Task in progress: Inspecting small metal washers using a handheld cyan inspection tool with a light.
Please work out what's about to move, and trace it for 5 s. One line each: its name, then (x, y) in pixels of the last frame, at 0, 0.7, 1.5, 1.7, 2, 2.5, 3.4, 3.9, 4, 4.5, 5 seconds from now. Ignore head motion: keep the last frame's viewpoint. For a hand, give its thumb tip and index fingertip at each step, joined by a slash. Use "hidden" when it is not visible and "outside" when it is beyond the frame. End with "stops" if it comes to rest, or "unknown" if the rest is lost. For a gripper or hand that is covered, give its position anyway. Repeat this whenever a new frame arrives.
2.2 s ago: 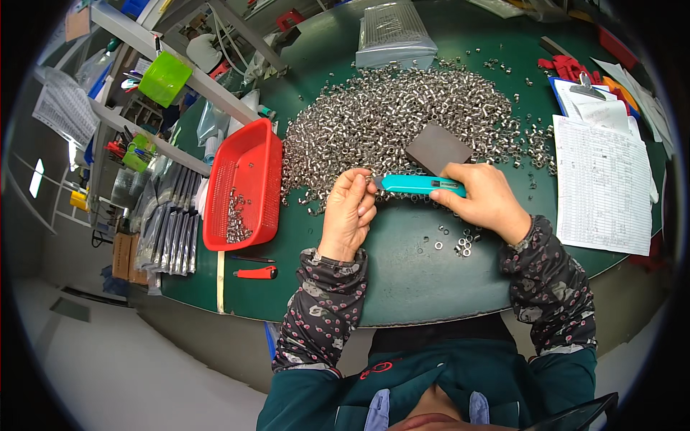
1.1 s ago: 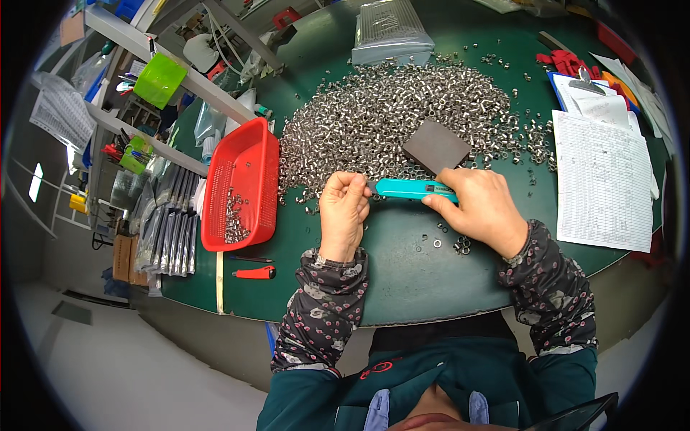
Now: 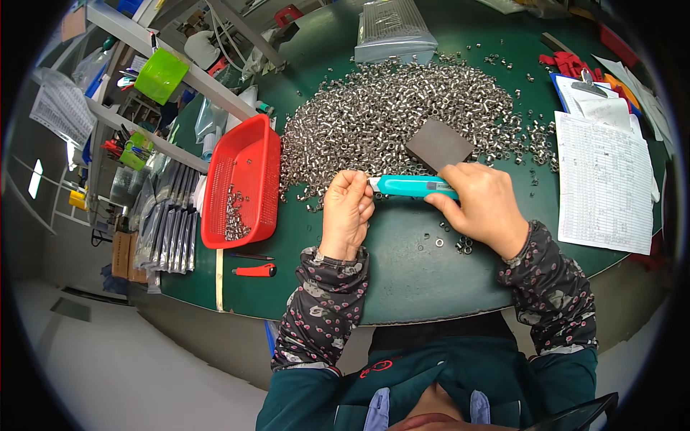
cyan utility knife: (418, 186) (423, 171) (422, 182) (429, 161) (427, 154) (427, 158) (420, 185) (426, 171) (426, 171) (424, 175) (422, 185)
small metal washer: (439, 242) (439, 242) (439, 242) (439, 242) (439, 242) (439, 239) (367, 177) (364, 176) (366, 177) (363, 175) (370, 178)
left hand: (358, 173)/(361, 180) (351, 170)/(362, 170) (360, 175)/(365, 167) (354, 175)/(361, 171) (365, 176)/(378, 189) (439, 248)/(437, 236) (352, 171)/(365, 176) (351, 170)/(367, 176) (351, 170)/(368, 171) stops
right hand: (433, 198)/(449, 189) (438, 182)/(455, 176) (433, 193)/(448, 184) (441, 177)/(454, 172) (439, 169)/(450, 162) (437, 173)/(450, 166) (433, 196)/(446, 184) (438, 184)/(450, 176) (438, 185)/(451, 176) (437, 187)/(450, 179) (434, 196)/(447, 184)

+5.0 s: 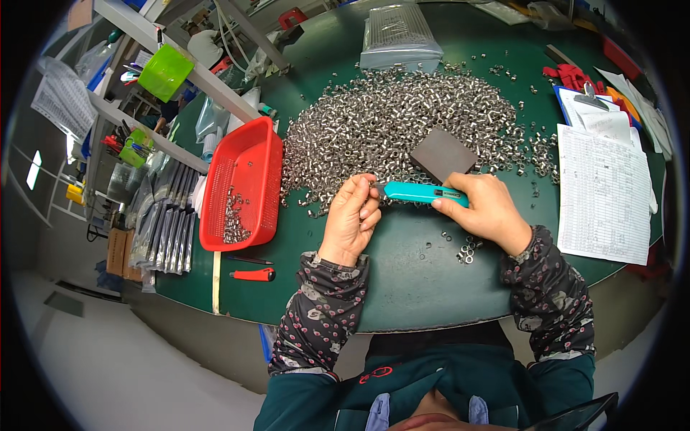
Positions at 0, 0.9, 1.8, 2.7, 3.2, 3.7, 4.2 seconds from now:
small metal washer: (373, 185) (373, 183) (372, 192) (386, 200) (371, 185) stops
left hand: (357, 179)/(371, 178) (358, 177)/(372, 178) (360, 178)/(367, 194) (381, 189)/(378, 207) (359, 179)/(371, 181) stops
right hand: (437, 205)/(449, 193) (437, 203)/(449, 192) (438, 209)/(455, 199) (454, 199)/(458, 180) (448, 195)/(458, 181) (437, 204)/(448, 196) (439, 201)/(452, 188)

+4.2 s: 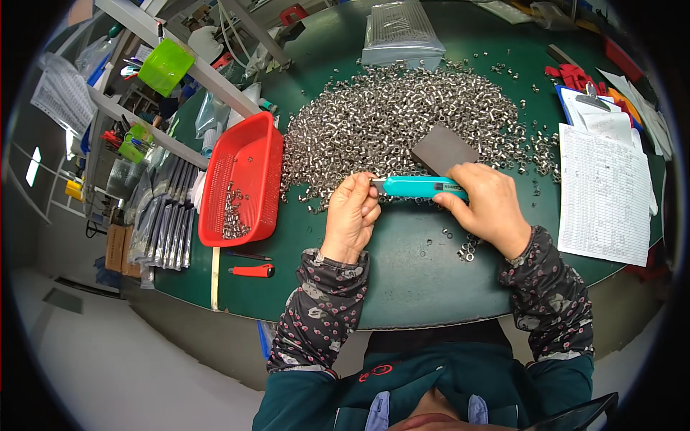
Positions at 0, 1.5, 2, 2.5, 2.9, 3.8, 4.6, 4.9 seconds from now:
cyan utility knife: (423, 187) (452, 162) (435, 150) (434, 156) (435, 165) (425, 191) stops
small metal washer: hidden hidden (435, 238) (405, 208) (383, 187) (372, 181) stops
left hand: (358, 174)/(372, 177) (372, 177)/(381, 186) (433, 248)/(435, 232) (423, 214)/(423, 216) (372, 180)/(380, 184) (357, 173)/(368, 175) (359, 174)/(371, 179) (360, 174)/(373, 179)
right hand: (440, 198)/(453, 185) (462, 175)/(474, 170) (446, 167)/(457, 157) (447, 172)/(459, 163) (448, 180)/(460, 171) (438, 201)/(451, 190) stops

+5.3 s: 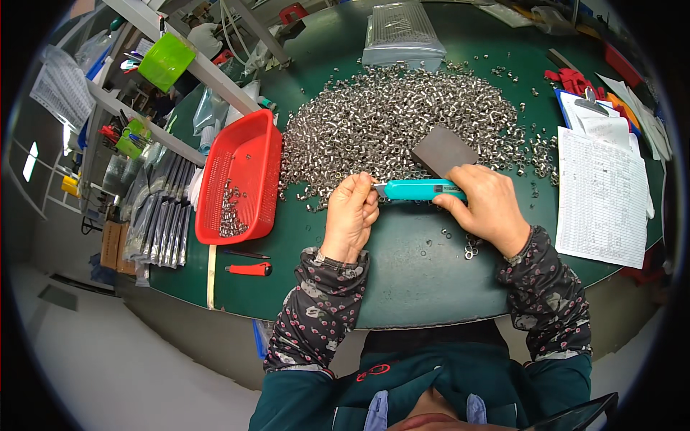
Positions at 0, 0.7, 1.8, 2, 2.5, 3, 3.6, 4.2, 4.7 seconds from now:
small metal washer: (373, 184) (377, 191) (393, 200) (391, 194) (371, 177) stops
left hand: (360, 173)/(372, 181) (369, 176)/(372, 192) (390, 192)/(389, 207) (387, 188)/(387, 200) (360, 174)/(368, 173) (361, 177)/(366, 173) (362, 177)/(372, 175) stops
right hand: (439, 199)/(457, 188) (445, 199)/(460, 185) (458, 195)/(469, 182) (459, 192)/(467, 177) (442, 196)/(457, 186) (434, 203)/(445, 199) (438, 199)/(454, 189) (440, 197)/(459, 187) (440, 197)/(460, 186)

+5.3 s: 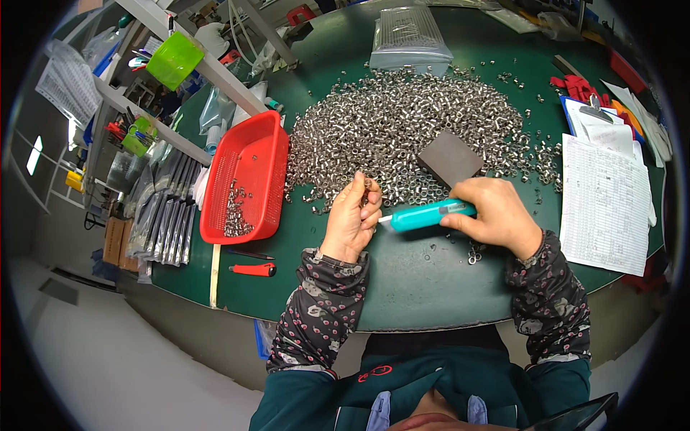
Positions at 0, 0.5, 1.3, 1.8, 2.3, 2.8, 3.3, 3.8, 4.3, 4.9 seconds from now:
cyan utility knife: (430, 214) (432, 210) (433, 195) (443, 158) (440, 165) (437, 172) (431, 193) (435, 185) (438, 182) (431, 195)
small metal washer: hidden hidden (473, 240) (473, 240) (473, 245) (396, 194) (382, 185) stops
left hand: (354, 172)/(371, 186) (359, 174)/(374, 178) (367, 179)/(379, 180) (395, 191)/(402, 204) (458, 250)/(466, 239) (389, 191)/(395, 192) (368, 179)/(378, 178) (367, 175)/(379, 190) (366, 175)/(379, 174) (366, 177)/(376, 179)
right hand: (447, 220)/(464, 206) (449, 220)/(463, 202) (447, 204)/(465, 194) (457, 172)/(470, 166) (453, 178)/(469, 172) (452, 185)/(468, 178) (443, 202)/(461, 194) (447, 198)/(467, 189) (450, 192)/(469, 185) (443, 203)/(462, 197)

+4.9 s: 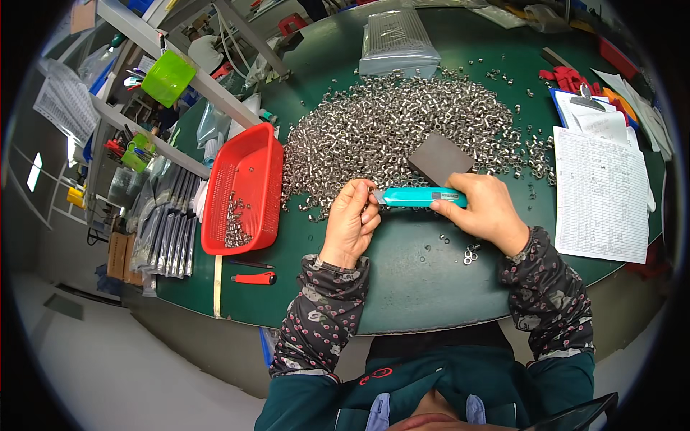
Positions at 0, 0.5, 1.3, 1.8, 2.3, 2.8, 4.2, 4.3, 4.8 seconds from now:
cyan utility knife: (423, 197) (422, 200) (423, 200) (422, 203) (425, 202) (424, 199) (423, 196) (422, 195) (420, 216)
small metal washer: (371, 191) (372, 196) (374, 197) (377, 205) (385, 211) (386, 213) (373, 194) (372, 194) (358, 190)
left hand: (358, 183)/(369, 185) (359, 182)/(372, 192) (364, 182)/(375, 198) (372, 186)/(370, 210) (384, 196)/(374, 220) (388, 197)/(380, 222) (360, 186)/(369, 189) (361, 186)/(370, 190) (344, 177)/(360, 194)
right hand: (435, 205)/(454, 197) (435, 209)/(455, 201) (437, 209)/(458, 199) (441, 208)/(459, 196) (451, 207)/(461, 190) (450, 201)/(459, 185) (438, 207)/(458, 193) (439, 205)/(459, 192) (441, 218)/(457, 202)

